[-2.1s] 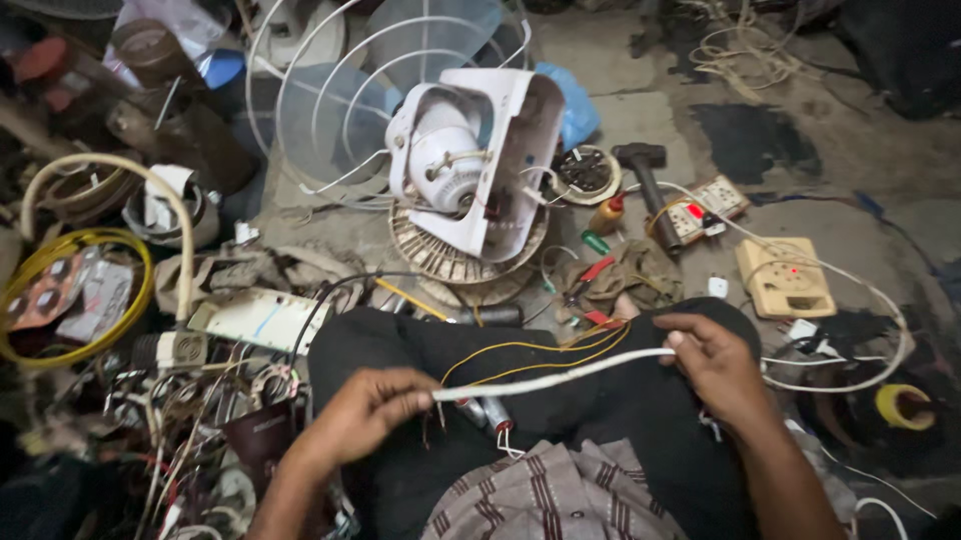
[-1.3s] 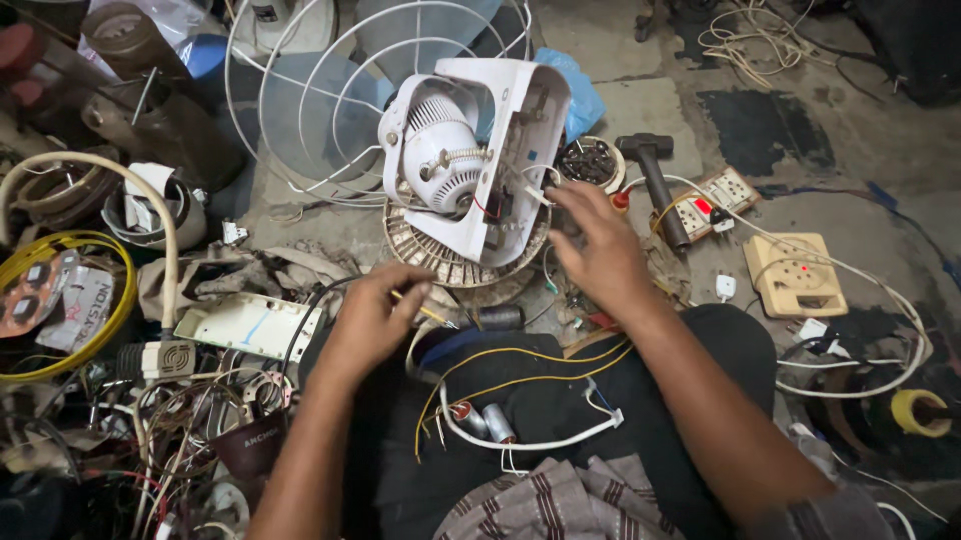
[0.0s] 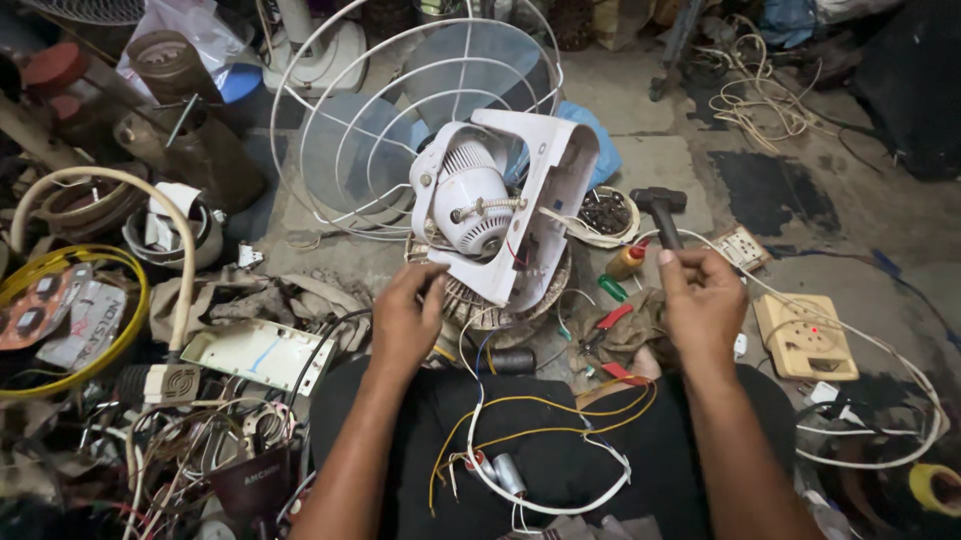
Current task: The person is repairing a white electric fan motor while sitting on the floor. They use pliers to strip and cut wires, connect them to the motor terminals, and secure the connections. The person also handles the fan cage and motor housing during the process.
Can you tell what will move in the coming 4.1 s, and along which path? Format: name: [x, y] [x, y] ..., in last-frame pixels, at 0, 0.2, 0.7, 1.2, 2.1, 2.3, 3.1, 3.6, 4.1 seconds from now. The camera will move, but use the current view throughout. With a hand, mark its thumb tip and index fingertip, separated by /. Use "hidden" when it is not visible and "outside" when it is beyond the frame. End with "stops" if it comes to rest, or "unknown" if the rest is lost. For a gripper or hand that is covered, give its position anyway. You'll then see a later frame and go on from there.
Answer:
white electric fan with wire cage: [470, 189] [475, 182] [481, 175] [492, 184] [487, 177] [483, 176] [484, 184] stops
left hand: [440, 282]/[444, 266] [488, 226]/[483, 189] [507, 215]/[507, 186] [493, 216]/[487, 194] [489, 216]/[484, 194] [493, 222]/[488, 193] [563, 236]/[565, 218] [546, 238]/[552, 226] [550, 241]/[549, 227]
right hand: [663, 255]/[666, 258] [697, 232]/[700, 233] [557, 238]/[564, 227] [587, 255]/[582, 239] [604, 278]/[595, 242] [606, 270]/[600, 241] [577, 242]/[578, 205] [587, 241]/[582, 233] [565, 235]/[559, 233]

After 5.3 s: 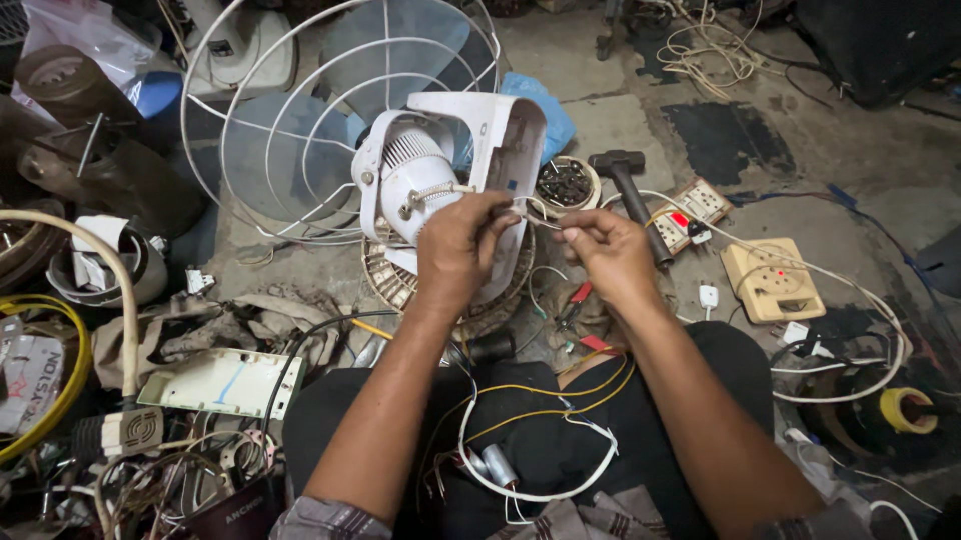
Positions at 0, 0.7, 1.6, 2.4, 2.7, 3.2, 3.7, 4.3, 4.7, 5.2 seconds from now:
left hand: [510, 217]/[506, 196] [500, 226]/[504, 194] [421, 249]/[418, 250] [422, 251]/[422, 258] [422, 249]/[421, 257] [424, 249]/[423, 259] [424, 251]/[423, 260] [424, 254]/[423, 264] [423, 254]/[422, 263] [419, 254]/[415, 257]
right hand: [568, 233]/[562, 223] [593, 233]/[589, 217] [568, 200]/[551, 189] [550, 229]/[552, 228] [563, 227]/[565, 227] [568, 230]/[565, 228] [566, 234]/[563, 231] [563, 237]/[559, 237] [565, 236]/[560, 234] [570, 231]/[558, 228]

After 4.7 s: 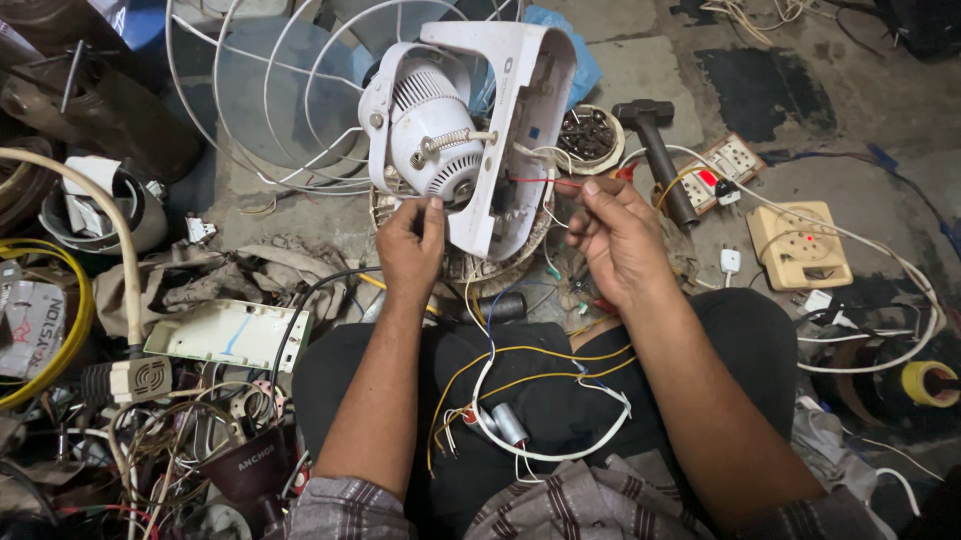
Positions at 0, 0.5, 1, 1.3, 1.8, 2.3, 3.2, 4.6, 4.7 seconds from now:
white electric fan with wire cage: [429, 112] [430, 113] [428, 112] [428, 112] [428, 112] [419, 104] [419, 106] [410, 119] [407, 119]
left hand: [437, 201]/[435, 211] [433, 201]/[429, 204] [337, 304]/[344, 303] [389, 287]/[389, 282] [481, 251]/[488, 219] [513, 153]/[517, 129] [502, 128]/[484, 99] [389, 167]/[378, 147] [385, 165]/[376, 145]
right hand: [593, 186]/[587, 184] [598, 181]/[584, 178] [576, 179]/[566, 176] [583, 170]/[580, 170] [697, 152]/[667, 158] [578, 206]/[564, 178] [558, 221]/[550, 207] [538, 242]/[530, 232] [535, 243]/[530, 233]

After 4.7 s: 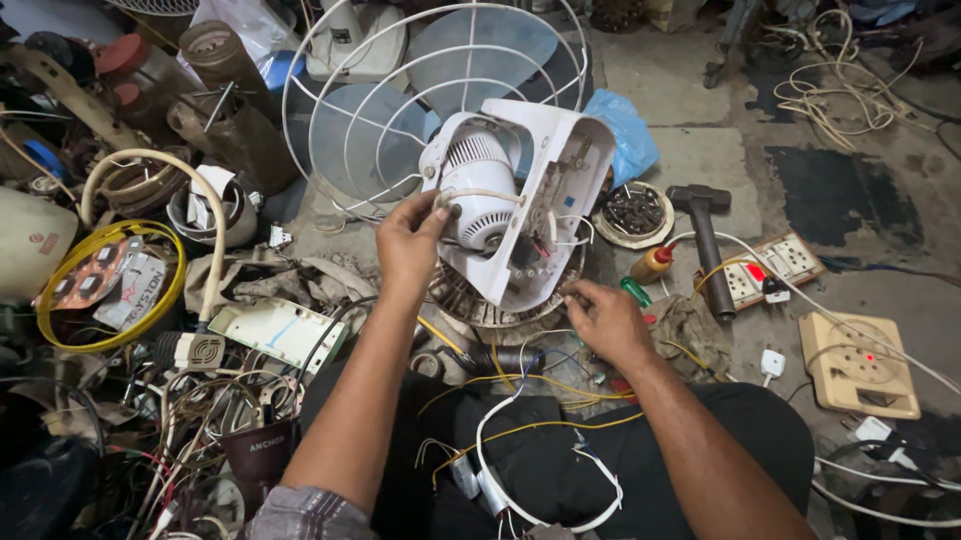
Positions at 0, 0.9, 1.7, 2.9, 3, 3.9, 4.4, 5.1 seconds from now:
white electric fan with wire cage: [476, 172] [479, 172] [493, 163] [483, 169] [485, 169] [497, 166] [486, 165] [485, 167]
left hand: [443, 211]/[439, 193] [455, 221]/[443, 194] [485, 218]/[478, 158] [458, 209]/[455, 185] [456, 211]/[452, 190] [478, 200]/[476, 186] [476, 207]/[468, 194] [485, 263]/[468, 224]
right hand: [569, 302]/[566, 292] [568, 307]/[564, 295] [629, 243]/[621, 238] [566, 223]/[568, 208] [572, 219]/[573, 206] [649, 291]/[652, 280] [637, 260]/[638, 247] [578, 235]/[584, 218]

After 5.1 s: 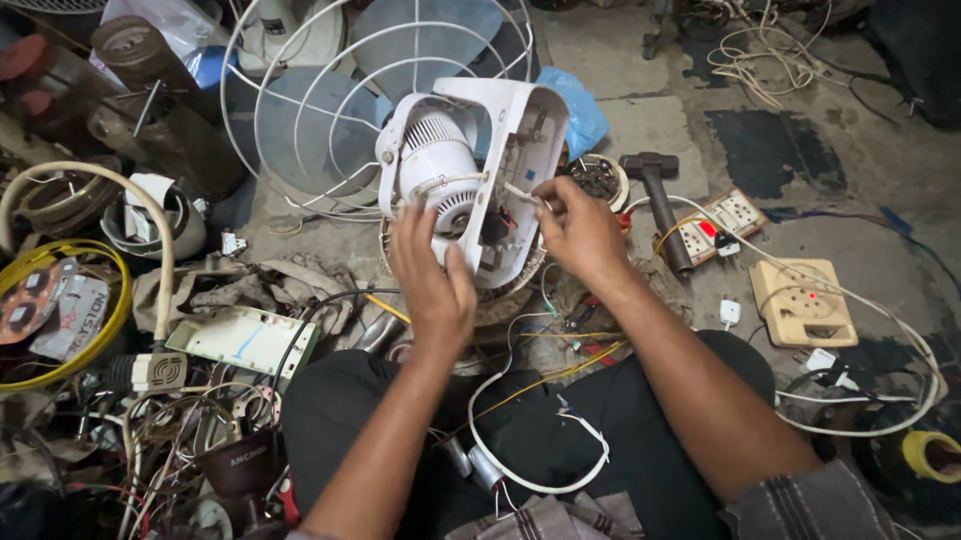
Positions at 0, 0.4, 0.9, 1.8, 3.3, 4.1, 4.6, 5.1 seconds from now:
left hand: [450, 249]/[429, 210] [449, 296]/[442, 246] [496, 274]/[462, 223] [485, 277]/[458, 223] [487, 278]/[459, 224] [488, 279]/[460, 224] [486, 277]/[456, 223] [480, 274]/[450, 222]
right hand: [539, 214]/[543, 197] [533, 240]/[528, 206] [531, 243]/[531, 209] [541, 236]/[553, 189] [625, 226]/[620, 222] [567, 245]/[571, 246] [550, 258]/[545, 260] [677, 242]/[669, 246]

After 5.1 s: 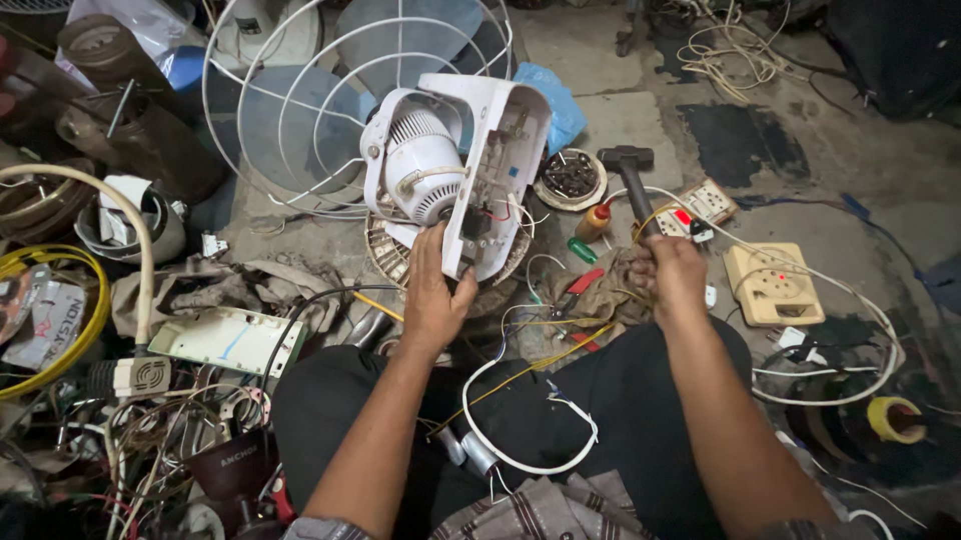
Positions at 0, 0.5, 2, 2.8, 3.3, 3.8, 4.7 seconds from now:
left hand: [468, 275]/[437, 224] [473, 276]/[445, 227] [480, 271]/[451, 230] [489, 280]/[448, 226] stops
right hand: [655, 239]/[648, 243] [644, 245]/[640, 251] [638, 247]/[633, 252] [637, 247]/[633, 252] [637, 248]/[634, 252] [636, 249]/[633, 254] [578, 194]/[576, 177]

